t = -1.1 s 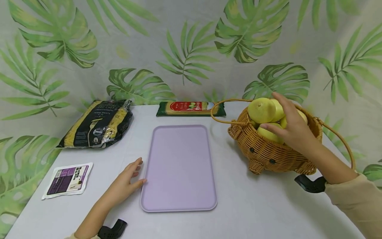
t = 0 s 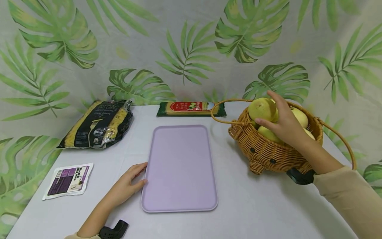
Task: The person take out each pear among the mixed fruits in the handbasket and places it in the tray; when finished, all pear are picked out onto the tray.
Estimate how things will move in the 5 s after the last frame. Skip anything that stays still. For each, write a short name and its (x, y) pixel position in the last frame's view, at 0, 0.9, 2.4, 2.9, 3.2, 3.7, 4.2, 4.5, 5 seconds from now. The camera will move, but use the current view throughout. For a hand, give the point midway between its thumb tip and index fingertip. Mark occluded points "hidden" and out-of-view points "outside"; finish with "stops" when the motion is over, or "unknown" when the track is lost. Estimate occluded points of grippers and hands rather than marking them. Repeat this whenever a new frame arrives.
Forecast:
yellow-green pear: (261, 110) (261, 111) (257, 110) (200, 131) (184, 132) (174, 132) stops
right hand: (263, 105) (262, 104) (259, 107) (202, 126) (186, 127) (177, 125) (176, 123) (176, 120) (197, 122)

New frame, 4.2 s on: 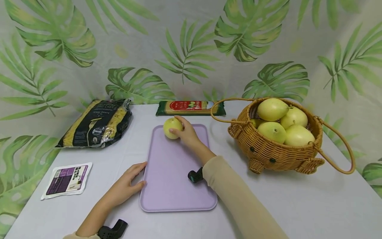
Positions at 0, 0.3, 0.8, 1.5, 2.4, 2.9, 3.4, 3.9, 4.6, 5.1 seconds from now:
yellow-green pear: (271, 133) (271, 133) (271, 133) (271, 133) (271, 133) (271, 133) (270, 132) (271, 132) (277, 128) (277, 127)
right hand: (175, 122) (176, 120) (196, 122) (272, 124) (278, 126) (273, 129) (269, 129) (269, 128) (278, 122) (280, 119)

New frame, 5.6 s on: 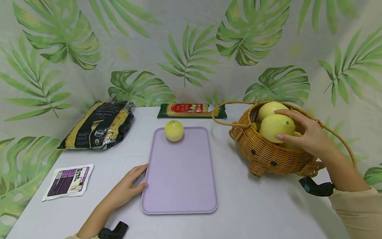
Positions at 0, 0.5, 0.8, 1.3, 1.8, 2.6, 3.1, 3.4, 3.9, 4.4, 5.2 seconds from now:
yellow-green pear: (278, 128) (253, 123) (214, 123) (195, 130) (193, 130) stops
right hand: (278, 123) (254, 118) (215, 119) (195, 123) (194, 123) (197, 120) (241, 125) (274, 117) (295, 100) (289, 101) (282, 108)

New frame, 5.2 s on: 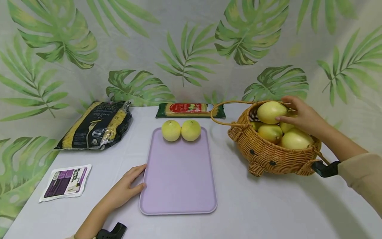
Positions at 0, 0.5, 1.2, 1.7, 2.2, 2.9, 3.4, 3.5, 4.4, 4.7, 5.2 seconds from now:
yellow-green pear: (272, 112) (272, 113) (270, 112) (273, 113) (281, 108) (231, 127) (185, 146) (180, 147) (173, 149) (171, 147) (170, 148)
right hand: (280, 108) (277, 111) (270, 110) (272, 110) (279, 105) (230, 125) (186, 142) (181, 144) (175, 145) stops

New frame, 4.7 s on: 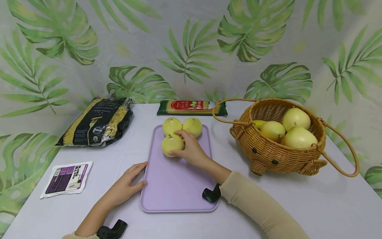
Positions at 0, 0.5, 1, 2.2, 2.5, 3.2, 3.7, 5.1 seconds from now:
right hand: (175, 142) (175, 143) (188, 133) (296, 122) (300, 124) (301, 127) (299, 128) (291, 130)

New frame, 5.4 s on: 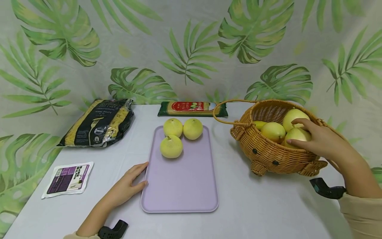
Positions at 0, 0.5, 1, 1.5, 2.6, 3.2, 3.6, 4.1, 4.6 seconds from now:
yellow-green pear: (298, 139) (297, 137) (298, 134) (293, 125) (203, 140) (198, 146) (195, 147) stops
right hand: (291, 132) (291, 131) (295, 126) (292, 121) (203, 134) (197, 140) (198, 143) (201, 139) (260, 124)

